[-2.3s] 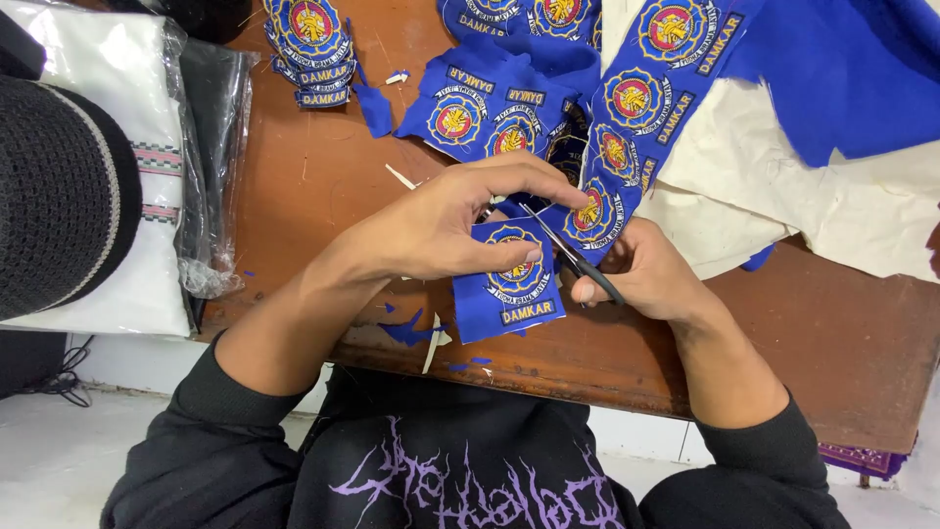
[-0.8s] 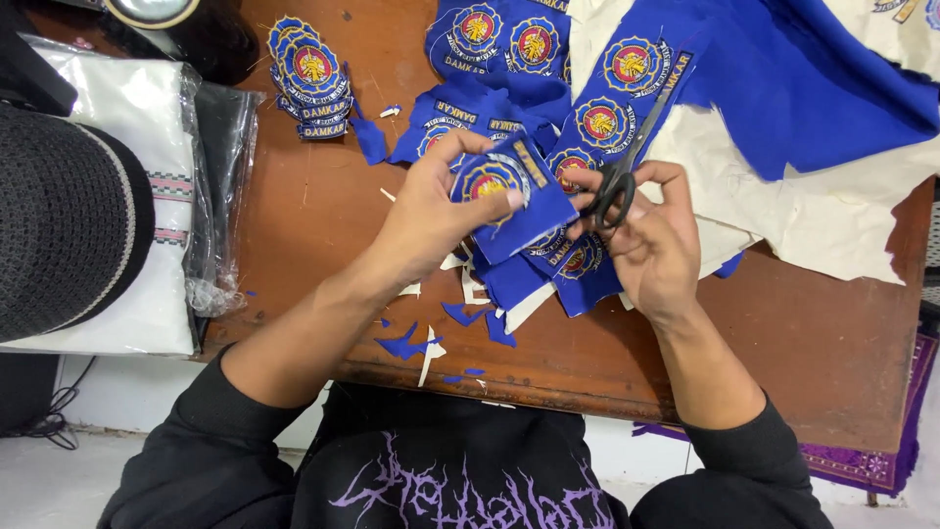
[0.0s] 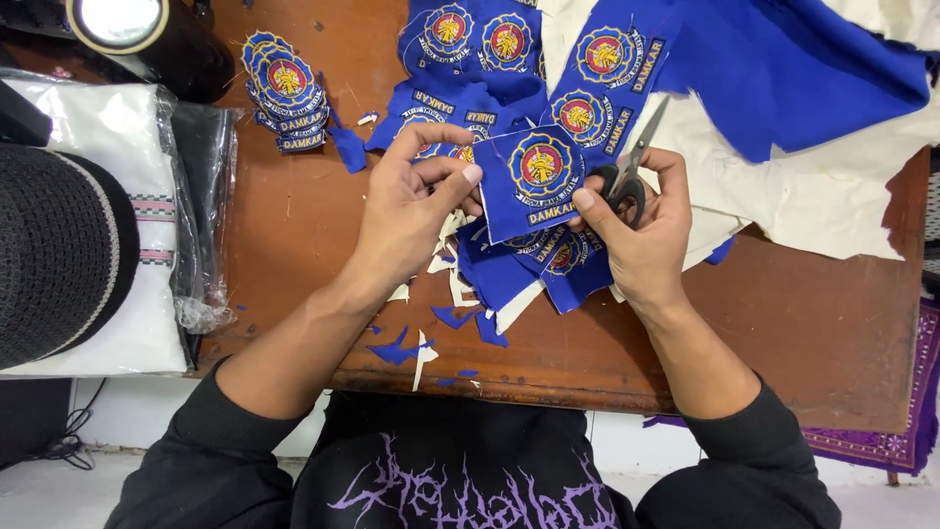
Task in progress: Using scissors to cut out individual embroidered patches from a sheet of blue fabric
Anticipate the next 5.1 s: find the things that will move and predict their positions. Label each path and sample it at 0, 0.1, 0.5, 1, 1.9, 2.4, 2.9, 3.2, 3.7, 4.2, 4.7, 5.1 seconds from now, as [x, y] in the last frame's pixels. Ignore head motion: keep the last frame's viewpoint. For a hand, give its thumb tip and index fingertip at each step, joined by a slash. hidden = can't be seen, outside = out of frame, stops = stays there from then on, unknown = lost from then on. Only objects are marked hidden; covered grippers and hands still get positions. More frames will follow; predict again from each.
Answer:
black-handled scissors: [630, 170] [632, 169] [571, 208] [585, 176] [588, 190] [589, 194] [580, 200] [580, 198] [531, 238] stops
single blue DAMKAR patch: [532, 179] [533, 180] [498, 249] [492, 201] [511, 205] [518, 184] [515, 181] [493, 173] [451, 141] [455, 160] stops
left hand: [475, 171]/[466, 133] [471, 169]/[471, 132] [518, 238]/[520, 211] [522, 191]/[508, 173] [512, 193]/[500, 163] [544, 228]/[531, 221] [540, 227]/[532, 237] [523, 213]/[517, 236] [490, 178]/[489, 203] [509, 193]/[510, 213] stops
right hand: [580, 192]/[627, 158] [581, 191]/[624, 159] [541, 238]/[564, 196] [611, 193]/[591, 154] [556, 222]/[582, 177] [555, 219]/[587, 184] [548, 229]/[579, 188] [549, 222]/[583, 184] [522, 275]/[520, 213] [520, 287]/[510, 226] [517, 283]/[503, 220] [518, 281]/[502, 221]

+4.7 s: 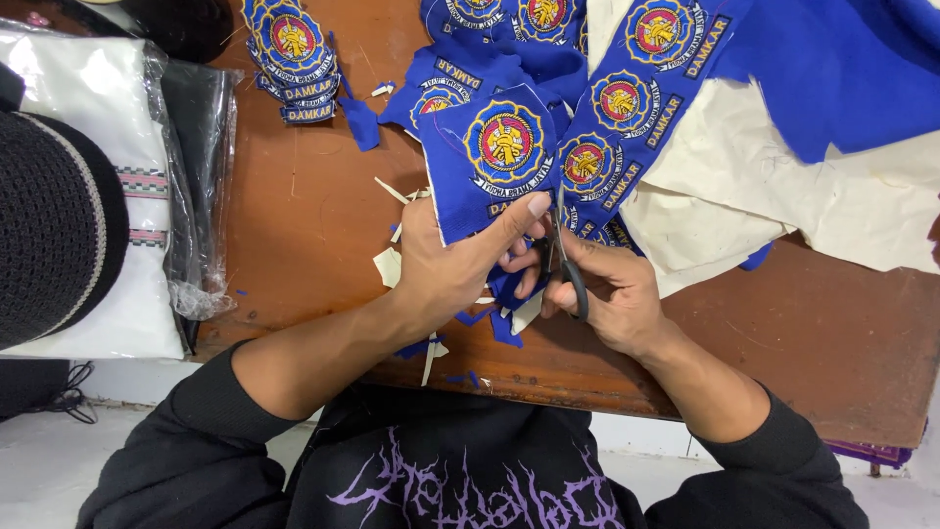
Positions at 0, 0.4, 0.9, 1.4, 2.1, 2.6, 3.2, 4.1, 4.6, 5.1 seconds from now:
single blue DAMKAR patch: [491, 159] [489, 155] [490, 156] [491, 162] [491, 165] [490, 164] [497, 171] stops
left hand: [553, 206]/[549, 221] [545, 199]/[545, 221] [539, 199]/[539, 217] [542, 202]/[541, 224] [538, 207]/[540, 229] [536, 206]/[538, 228] [545, 212]/[544, 234] [544, 218]/[543, 243] [530, 238]/[545, 249] [547, 215]/[548, 236]

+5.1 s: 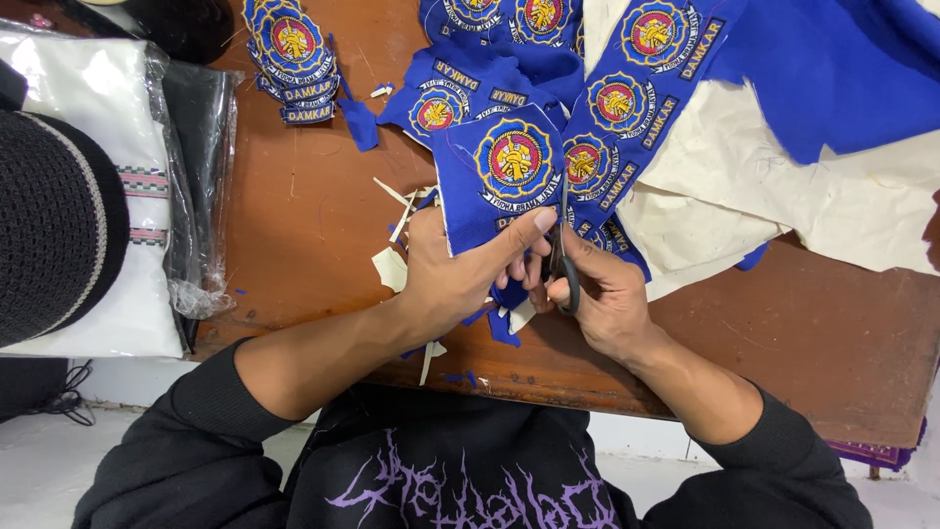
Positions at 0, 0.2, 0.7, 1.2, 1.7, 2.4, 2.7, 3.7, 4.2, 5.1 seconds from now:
single blue DAMKAR patch: [501, 172] [501, 169] [528, 130] [539, 137] [554, 131] [545, 146] [546, 146] stops
left hand: [544, 212]/[545, 234] [545, 208]/[546, 230] [533, 188]/[531, 208] [511, 169]/[510, 171] [523, 185]/[520, 168] [534, 193]/[533, 173] stops
right hand: [551, 287]/[546, 222] [548, 288]/[543, 220] [549, 288]/[539, 223] [532, 287]/[523, 225] [538, 277]/[537, 217] [545, 279]/[533, 218] [548, 280]/[535, 218] [552, 284]/[536, 221] [559, 289]/[537, 222] [551, 286]/[533, 224]

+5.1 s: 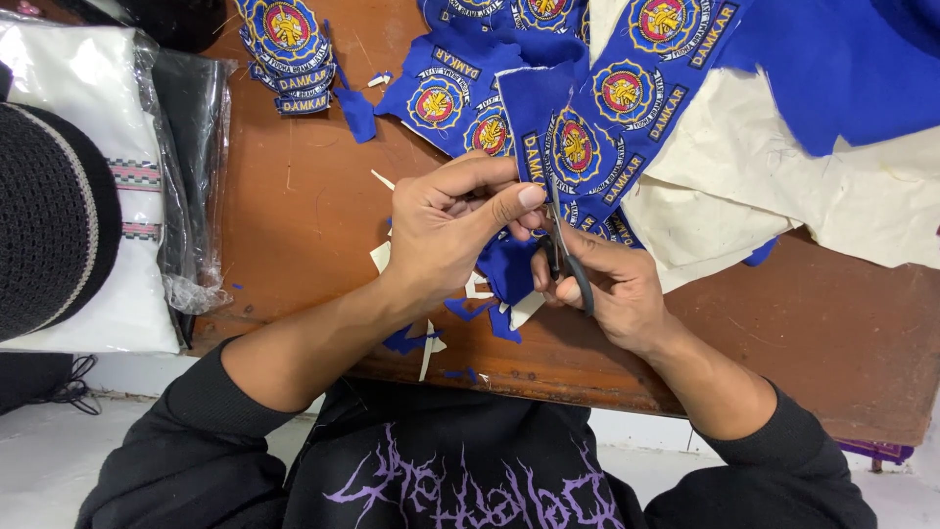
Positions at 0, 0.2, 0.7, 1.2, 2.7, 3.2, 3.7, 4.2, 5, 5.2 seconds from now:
black-handled scissors: [560, 245] [559, 245] [560, 243] [560, 245] [563, 249] [563, 248] [563, 247] [562, 246] [536, 251] [547, 247]
single blue DAMKAR patch: [554, 138] [553, 138] [554, 135] [553, 138] [550, 147] [547, 148] [546, 149] [546, 144] [522, 141] [523, 133]
left hand: [532, 193]/[535, 174] [533, 192]/[533, 173] [532, 194]/[533, 175] [533, 194]/[534, 174] [527, 190]/[534, 174] [526, 195]/[536, 180] [529, 196]/[538, 178] [526, 197]/[537, 178] [483, 144]/[489, 152] [495, 137]/[501, 134]
right hand: [551, 285]/[533, 220] [550, 285]/[533, 221] [549, 287]/[536, 222] [547, 284]/[534, 221] [552, 284]/[537, 219] [551, 285]/[538, 221] [554, 284]/[541, 223] [549, 285]/[540, 219] [530, 274]/[530, 218] [534, 271]/[534, 212]

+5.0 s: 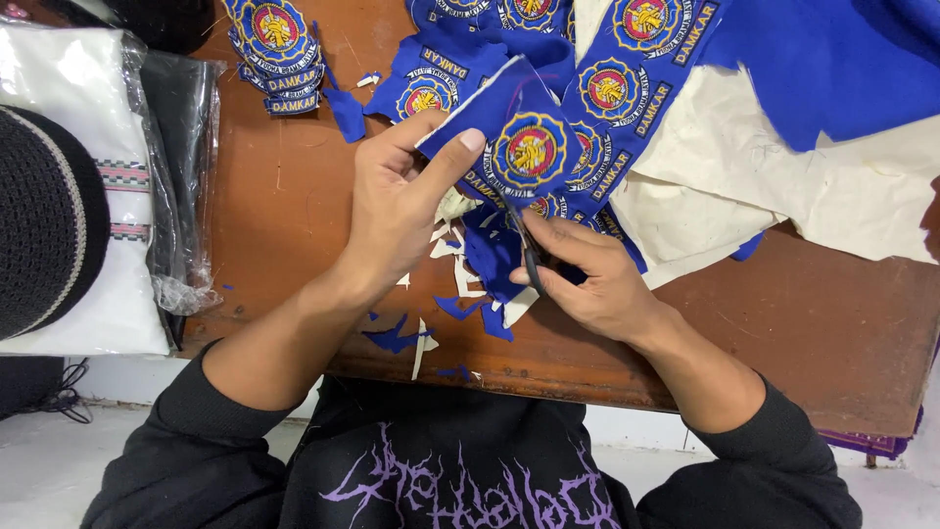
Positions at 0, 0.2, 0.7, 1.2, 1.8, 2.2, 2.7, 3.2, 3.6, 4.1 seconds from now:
black-handled scissors: [526, 247] [537, 243] [541, 231] [544, 236] [554, 250] [555, 236] [550, 228] [584, 208] [546, 245] [568, 249]
single blue DAMKAR patch: [508, 137] [509, 128] [521, 132] [518, 140] [511, 152] [513, 146] [480, 120] [469, 112] [461, 121] [488, 130]
left hand: [471, 140]/[477, 148] [482, 133]/[487, 130] [500, 161]/[500, 137] [513, 185]/[507, 149] [509, 181]/[514, 153] [511, 178]/[516, 148] [492, 155]/[473, 108] [490, 155]/[492, 149] [483, 147]/[471, 130] [511, 173]/[516, 166]
right hand: [520, 270]/[519, 214] [524, 266]/[523, 208] [531, 260]/[532, 200] [532, 265]/[530, 207] [546, 278]/[520, 231] [559, 270]/[523, 233] [552, 270]/[532, 213] [563, 225]/[622, 174] [532, 273]/[547, 217] [571, 295]/[543, 234]

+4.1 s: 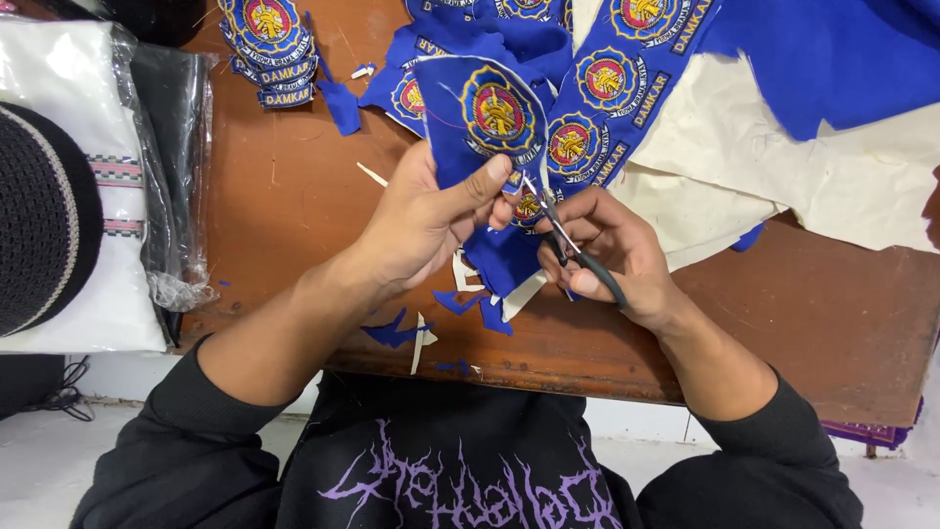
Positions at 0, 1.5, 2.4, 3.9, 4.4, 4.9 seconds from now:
black-handled scissors: [566, 241] [582, 237] [563, 245] [617, 199] [624, 185] [603, 239]
single blue DAMKAR patch: [483, 121] [524, 176] [519, 224] [561, 174] [547, 189] [487, 116]
left hand: [507, 164]/[512, 157] [515, 176]/[419, 83] [529, 214]/[539, 210] [570, 239]/[566, 235] [543, 203]/[517, 170] [477, 137]/[471, 101]
right hand: [569, 287]/[541, 226] [595, 285]/[565, 232] [557, 284]/[569, 230] [585, 216]/[613, 172] [584, 218]/[626, 189] [607, 272]/[587, 223]

